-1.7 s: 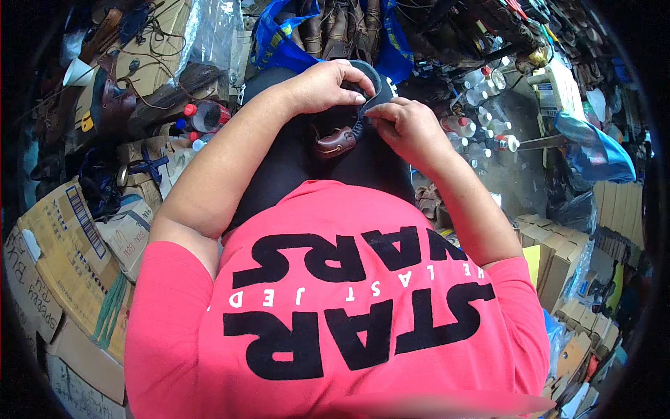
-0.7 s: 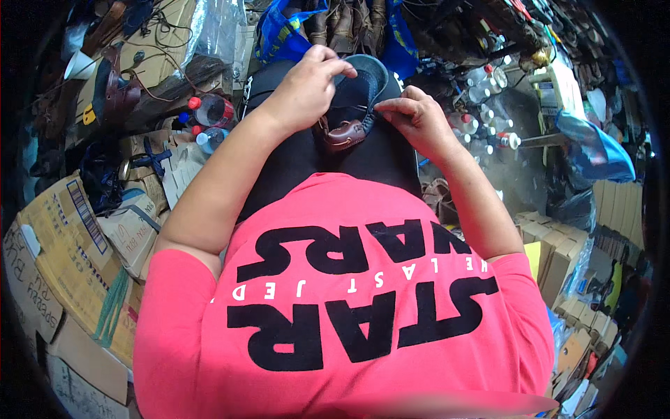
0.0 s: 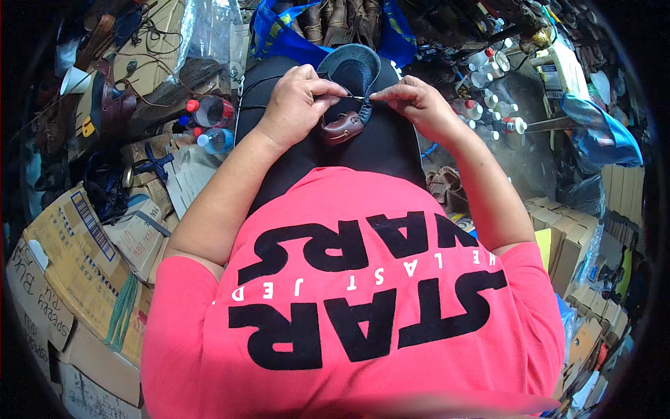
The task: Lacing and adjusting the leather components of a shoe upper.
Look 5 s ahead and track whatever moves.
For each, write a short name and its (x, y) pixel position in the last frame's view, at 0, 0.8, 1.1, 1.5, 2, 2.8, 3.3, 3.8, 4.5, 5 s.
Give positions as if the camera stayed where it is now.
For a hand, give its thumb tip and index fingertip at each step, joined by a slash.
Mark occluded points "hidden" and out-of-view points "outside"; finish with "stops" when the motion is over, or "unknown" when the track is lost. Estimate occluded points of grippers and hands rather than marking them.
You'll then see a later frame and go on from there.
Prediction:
thin dark lacing cord with needle tips: (354, 97) (363, 99) (365, 98) (366, 97) (370, 97) (374, 101) (376, 104) (362, 94) stops
left hand: (332, 99)/(340, 91) (347, 99)/(353, 93) (341, 104)/(348, 93) (355, 100)/(354, 92) (341, 100)/(339, 93) (343, 96)/(345, 91) (343, 97)/(345, 91) (342, 97)/(344, 94) (369, 101)/(369, 115) (51, 132)/(47, 127)
right hand: (397, 107)/(375, 96) (389, 101)/(371, 94) (388, 110)/(375, 94) (373, 101)/(371, 93) (386, 101)/(389, 99) (401, 117)/(403, 117) (403, 111)/(408, 111) (384, 99)/(383, 93) (407, 53)/(388, 61) (533, 165)/(538, 153)

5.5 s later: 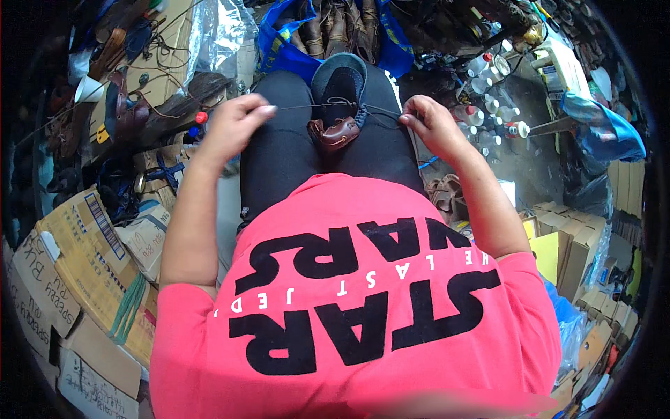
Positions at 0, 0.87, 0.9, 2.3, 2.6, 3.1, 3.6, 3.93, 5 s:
thin dark lacing cord with needle tips: (351, 105) (368, 103) (367, 103) (366, 105) (366, 105) (360, 107) stops
left hand: (268, 110)/(263, 116) (351, 107)/(350, 90) (352, 107)/(352, 91) (357, 104)/(359, 98) (357, 104)/(358, 99) (347, 111)/(358, 102) (336, 107)/(331, 85) (260, 77)/(264, 80) (227, 111)/(221, 99)
right hand: (405, 119)/(411, 115) (381, 106)/(378, 97) (381, 105)/(378, 97) (382, 106)/(376, 100) (376, 110)/(372, 103) (377, 115)/(371, 114) (381, 104)/(379, 100) (405, 83)/(409, 83) (440, 117)/(442, 99)

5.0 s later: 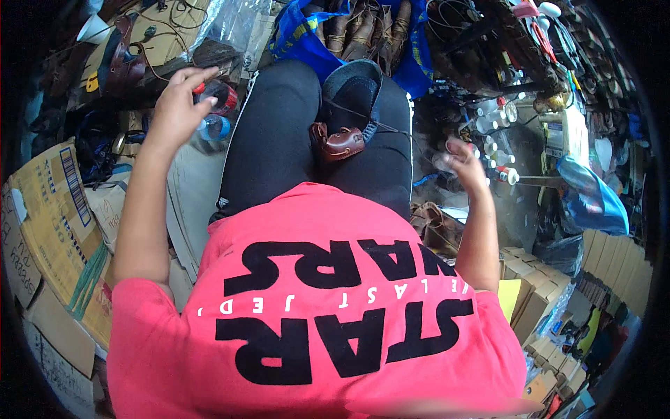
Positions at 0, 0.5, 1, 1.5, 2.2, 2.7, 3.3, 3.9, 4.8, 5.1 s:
brown and dark blue leather shoe upper: (348, 111) (359, 108) (361, 116) (357, 118) (356, 120) (355, 119) (355, 119) (355, 120) (355, 116) (352, 112)
thin dark lacing cord with needle tips: (366, 119) (384, 126) (381, 134) (370, 128) (372, 134) (370, 134) (370, 134) (370, 135) (373, 125) (365, 124)
left hand: (227, 92)/(224, 76) (328, 140)/(329, 118) (344, 127)/(348, 103) (377, 122)/(381, 103) (360, 115)/(379, 114) (356, 114)/(381, 116) (361, 115)/(383, 118) (369, 120)/(385, 118) (365, 115)/(386, 102) (323, 100)/(332, 79)
right hand: (439, 149)/(445, 132) (379, 99)/(397, 102) (465, 161)/(469, 146) (368, 136)/(377, 143) (389, 148)/(384, 138) (383, 147)/(381, 137) (382, 149)/(381, 139) (378, 145)/(377, 138) (387, 135)/(380, 125) (386, 139)/(380, 124)

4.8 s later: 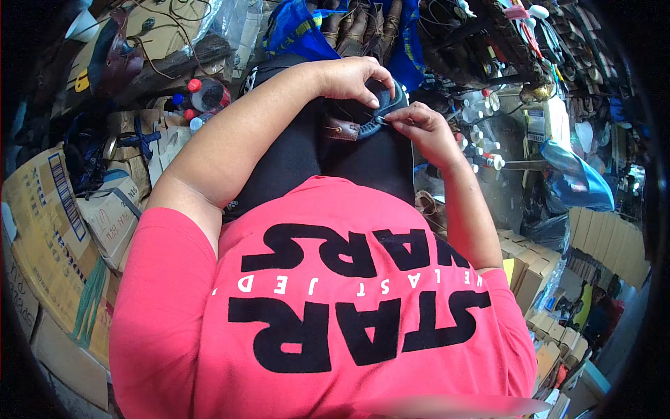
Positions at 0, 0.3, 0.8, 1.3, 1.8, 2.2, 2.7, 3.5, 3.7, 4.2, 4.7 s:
thin dark lacing cord with needle tips: (379, 118) (372, 117) (344, 111) (346, 105) (363, 109) (365, 110) (369, 112) (370, 118) (364, 111) (373, 111) (371, 113)
left hand: (372, 109)/(391, 96) (331, 94)/(339, 74) (306, 87)/(310, 72) (247, 60)/(264, 54) (346, 102)/(360, 101) (346, 101)/(358, 100) (357, 105)/(366, 103) (365, 114)/(364, 106) (341, 102)/(337, 94) (360, 105)/(359, 99) (345, 98)/(344, 95)
right hand: (393, 128)/(387, 118) (393, 131)/(388, 117) (387, 141)/(378, 119) (389, 142)/(379, 118) (401, 133)/(382, 116) (402, 128)/(382, 115) (399, 127)/(378, 113) (375, 119)/(378, 115) (384, 120)/(389, 120) (382, 116)/(389, 117) (391, 120)/(395, 120)

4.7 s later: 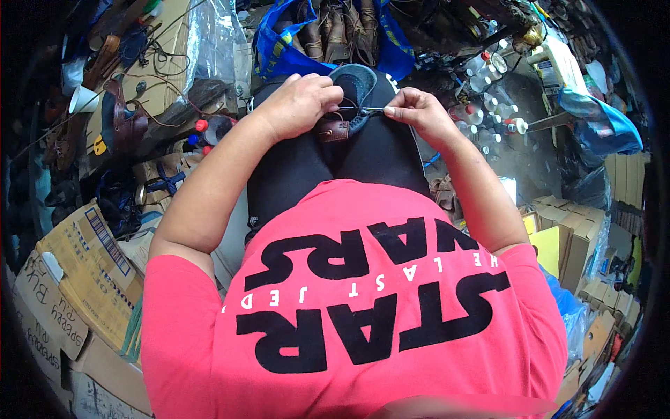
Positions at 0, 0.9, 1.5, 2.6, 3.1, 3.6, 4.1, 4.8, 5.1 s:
thin dark lacing cord with needle tips: (364, 109) (361, 111) (358, 103) (350, 101) (357, 109) (365, 113) (357, 110) (372, 109) (370, 112)
left hand: (332, 102)/(330, 100) (339, 111)/(339, 107) (300, 103)/(302, 99) (172, 101)/(177, 104) (193, 110)/(187, 106) (253, 104)/(260, 76) (188, 118)/(193, 125) (359, 107)/(360, 92) (357, 109)/(364, 100)
right hand: (385, 111)/(390, 109) (383, 115)/(385, 110) (459, 111)/(461, 109) (461, 94)/(458, 95) (446, 125)/(442, 118) (455, 133)/(455, 113) (448, 119)/(452, 127) (390, 109)/(384, 102) (380, 119)/(377, 112)

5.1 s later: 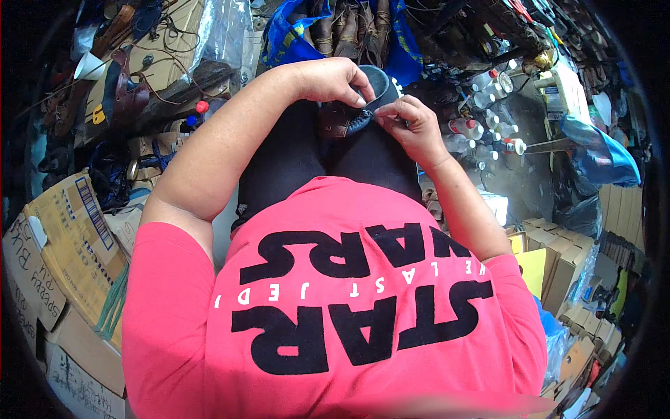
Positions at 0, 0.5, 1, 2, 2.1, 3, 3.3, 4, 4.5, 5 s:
thin dark lacing cord with needle tips: (372, 114) (366, 112) (355, 106) (370, 119) (370, 118) (382, 123) (377, 123) (349, 98) (366, 105) (373, 109)
left hand: (360, 110)/(367, 102) (353, 115)/(371, 108) (340, 90)/(345, 65) (279, 27)/(269, 47) (278, 26)/(268, 47) (379, 103)/(379, 80) (380, 104)/(377, 82) (317, 116)/(316, 93) (345, 131)/(341, 115) (366, 99)/(371, 93)
right hand: (381, 123)/(379, 115) (387, 122)/(379, 120) (370, 111)/(375, 111) (413, 158)/(427, 170) (414, 158)/(427, 170) (400, 119)/(406, 113) (383, 133)/(397, 134) (364, 97)/(376, 82) (387, 83)/(390, 77) (394, 117)/(385, 108)

